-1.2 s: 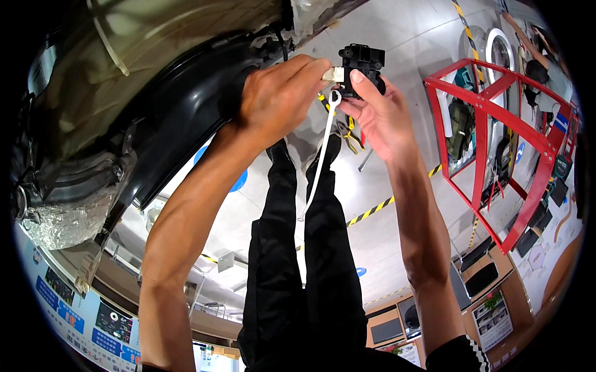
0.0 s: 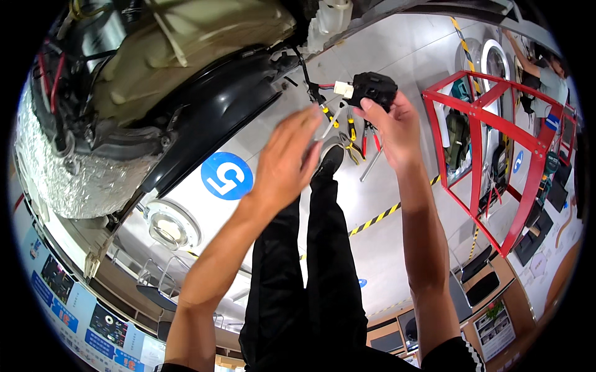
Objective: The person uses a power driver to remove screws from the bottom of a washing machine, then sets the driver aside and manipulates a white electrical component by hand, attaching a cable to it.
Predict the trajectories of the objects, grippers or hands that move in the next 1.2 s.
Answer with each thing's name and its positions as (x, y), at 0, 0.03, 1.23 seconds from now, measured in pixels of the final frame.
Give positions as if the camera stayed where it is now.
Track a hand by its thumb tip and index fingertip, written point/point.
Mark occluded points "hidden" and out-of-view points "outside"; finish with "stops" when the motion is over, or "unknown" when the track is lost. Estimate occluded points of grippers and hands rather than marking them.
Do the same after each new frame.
black plastic electrical component: (373, 91) (370, 93) (315, 57)
wire harness with white connector: (343, 89) (339, 90) (285, 69)
left hand: (316, 141)/(321, 114) (316, 152)/(320, 126) (321, 119)/(299, 95)
right hand: (364, 99)/(365, 86) (361, 103)/(362, 88) (318, 67)/(328, 53)

